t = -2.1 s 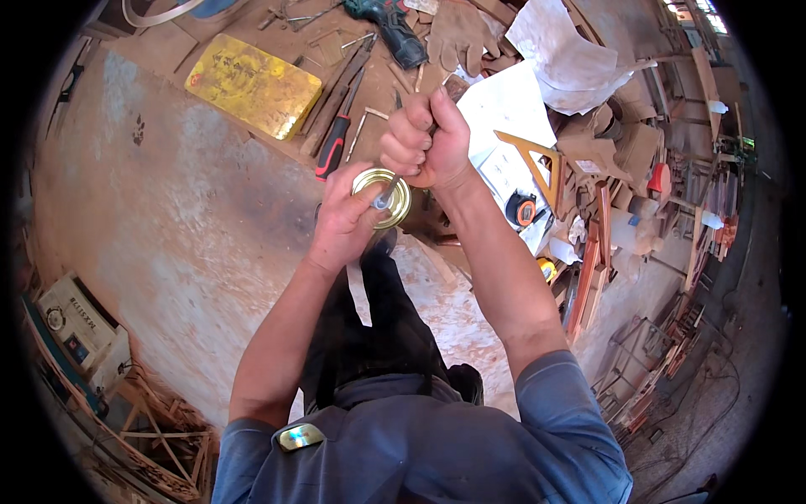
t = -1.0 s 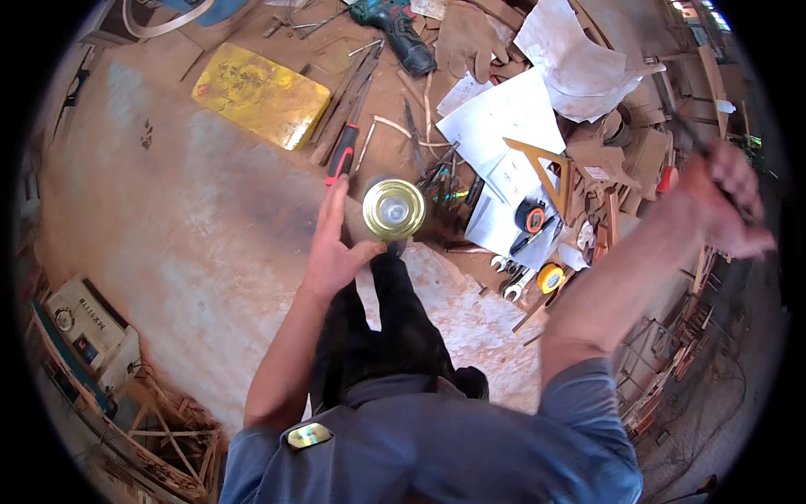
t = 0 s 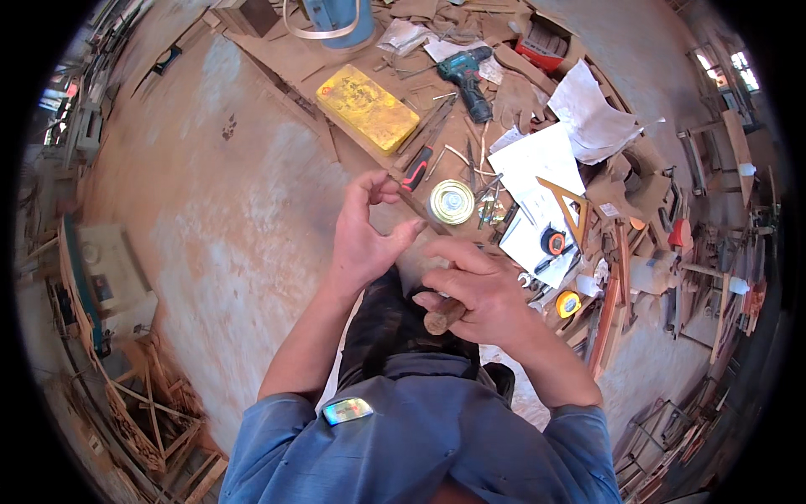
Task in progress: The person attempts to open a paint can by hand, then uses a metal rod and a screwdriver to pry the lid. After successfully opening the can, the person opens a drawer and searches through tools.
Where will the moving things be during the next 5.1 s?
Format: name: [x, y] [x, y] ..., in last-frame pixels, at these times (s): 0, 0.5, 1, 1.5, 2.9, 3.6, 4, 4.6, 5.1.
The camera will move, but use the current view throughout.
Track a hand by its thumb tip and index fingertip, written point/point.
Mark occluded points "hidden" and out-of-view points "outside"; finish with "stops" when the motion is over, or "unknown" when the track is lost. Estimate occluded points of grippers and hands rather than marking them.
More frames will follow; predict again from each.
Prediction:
metal rod tool with brown wooden handle: [443, 312] [439, 324] [454, 330] [450, 347] [551, 253] [527, 248] [510, 225] [497, 220] [490, 225]
left hand: [418, 223]/[382, 175] [458, 227]/[431, 173] [467, 229]/[444, 181] [468, 240]/[446, 188] [393, 214]/[389, 214] [411, 219]/[419, 174] [434, 235]/[445, 178] [436, 236]/[447, 185] [441, 235]/[450, 186]
right hand: [425, 301]/[438, 288] [432, 320]/[449, 308] [450, 324]/[462, 312] [443, 343]/[458, 330] [609, 238]/[588, 243] [582, 242]/[562, 238] [559, 218]/[532, 212] [525, 222]/[496, 208] [523, 226]/[494, 212]

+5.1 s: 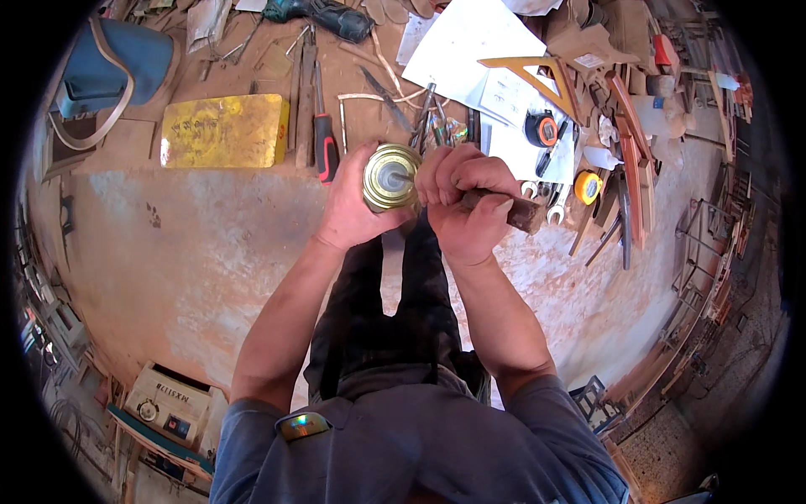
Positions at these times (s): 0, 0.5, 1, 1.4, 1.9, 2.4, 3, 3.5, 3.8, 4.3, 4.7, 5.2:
metal rod tool with brown wooden handle: [466, 198] [467, 161] [468, 163] [464, 151] [457, 148] [498, 89] [390, 83] [414, 82] stops
left hand: [406, 209]/[378, 145] [406, 208]/[374, 146] [404, 210]/[373, 147] [405, 209]/[372, 145] [399, 209]/[369, 145] [394, 206]/[364, 145] [304, 253]/[290, 224] [296, 229]/[296, 223] [293, 260]/[290, 268] [318, 283]/[316, 288] [438, 254]/[429, 259] [472, 247]/[457, 255]
right hand: [522, 197]/[462, 182] [538, 129]/[486, 146] [529, 122]/[483, 144] [517, 110]/[487, 127] [500, 113]/[478, 128] [493, 50]/[484, 73] [398, 73]/[402, 66] [471, 167]/[477, 158] [537, 254]/[540, 251] [582, 247]/[581, 244] [547, 258]/[546, 249] [535, 240]/[531, 233]

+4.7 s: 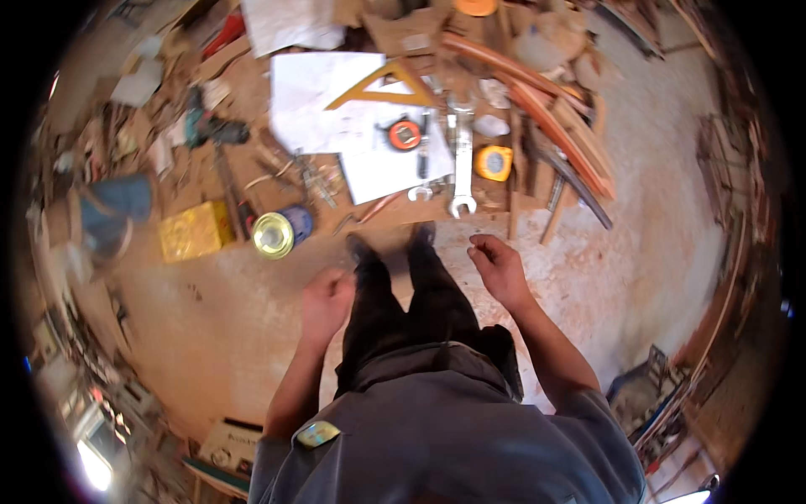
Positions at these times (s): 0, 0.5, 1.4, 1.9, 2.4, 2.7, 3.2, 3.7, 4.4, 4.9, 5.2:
red and black screwdriver: [243, 205] [243, 205] [243, 205] [243, 205] [238, 215] [233, 274] [334, 227] [348, 208] [255, 204] [245, 238] [224, 274]
left hand: [347, 279]/[343, 285] [377, 266]/[370, 275] [339, 278]/[341, 285] [260, 228]/[252, 237] [256, 238]/[258, 242] [253, 287]/[260, 283] [266, 275]/[261, 291] [271, 273]/[261, 282] [300, 238]/[283, 222] stops
right hand: [471, 252]/[472, 242] [446, 239]/[446, 233] [443, 212]/[448, 199] [442, 238]/[445, 228] [423, 233]/[427, 222] [341, 268]/[322, 238] [337, 235]/[333, 214] [353, 182]/[342, 181] [250, 197]/[253, 186] [249, 249]/[247, 219] [248, 284]/[230, 260]

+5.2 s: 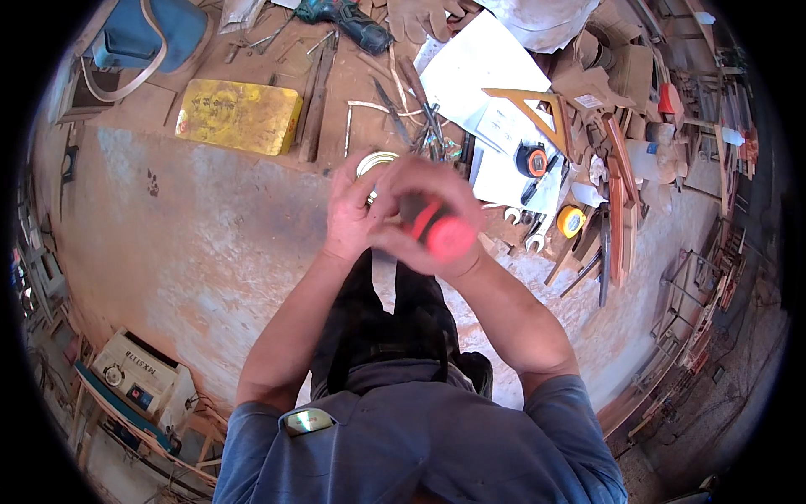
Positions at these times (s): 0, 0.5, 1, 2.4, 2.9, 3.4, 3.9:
red and black screwdriver: [428, 220] [451, 197] [477, 146] [441, 149] [446, 142] [447, 163] [445, 163]
right hand: [366, 231]/[389, 192] [393, 194]/[421, 162] [456, 124]/[458, 123] [477, 112]/[459, 128] [454, 111]/[483, 105] [455, 171]/[463, 158] [444, 168]/[457, 159]

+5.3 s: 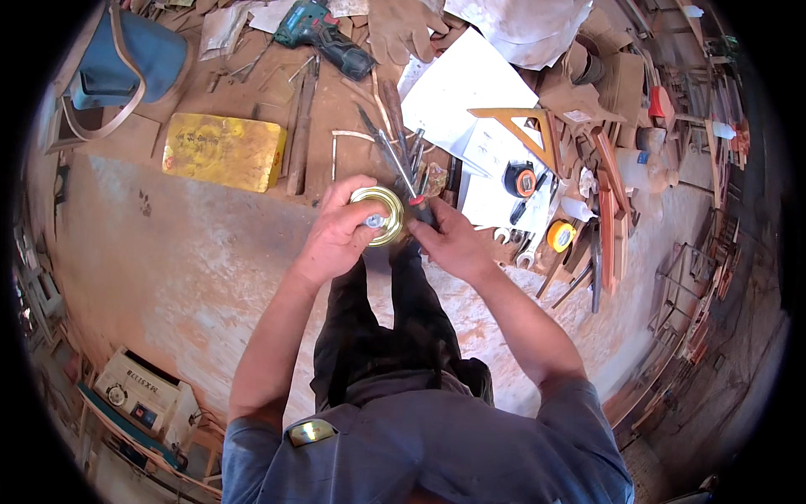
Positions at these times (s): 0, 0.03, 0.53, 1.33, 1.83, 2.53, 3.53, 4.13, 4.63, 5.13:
red and black screwdriver: [414, 198] [415, 198] [416, 176] [355, 109] [348, 118] stops
left hand: [374, 230]/[383, 214] [374, 229]/[383, 214] [373, 228]/[381, 211] [366, 239]/[368, 203] [300, 216]/[290, 221] [460, 317]/[473, 292] [510, 341]/[511, 324] [457, 311]/[454, 298] [458, 321]/[447, 310] [455, 314]/[443, 304]
right hand: [411, 222]/[417, 217] [409, 223]/[414, 217] [416, 201]/[426, 190] [367, 137]/[355, 120] [405, 260]/[406, 248] [462, 360]/[472, 346] [516, 367]/[530, 345] [618, 268]/[619, 260] [609, 220]/[608, 211] [617, 221]/[619, 211]

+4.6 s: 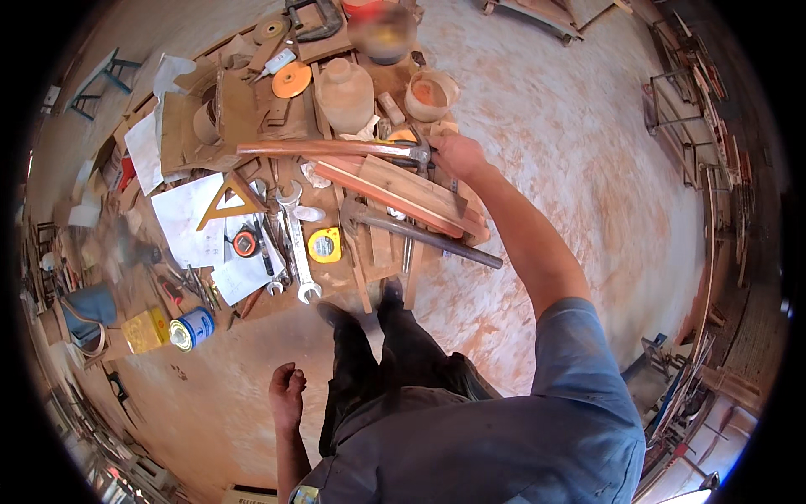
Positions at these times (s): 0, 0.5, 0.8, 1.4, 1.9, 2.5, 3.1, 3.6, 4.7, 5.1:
wooden drawer full of tools: hidden hidden hidden hidden hidden [288, 295] [304, 327] [308, 331] [287, 347] [287, 347]
left hand: [299, 371]/[295, 365] [306, 364]/[300, 359] [311, 363]/[307, 357] [279, 375]/[275, 369] [242, 402]/[242, 396] [280, 445]/[279, 442] [271, 446]/[271, 443] [272, 444]/[272, 441] [276, 446]/[276, 443] [282, 446]/[282, 444]
right hand: [436, 156]/[430, 147] [447, 146]/[443, 134] [453, 139]/[443, 127] [408, 244]/[406, 236] [319, 295]/[322, 291] [306, 293]/[305, 294] [339, 360]/[340, 364] [347, 371]/[346, 368] [293, 357]/[297, 351] [263, 360]/[260, 350]

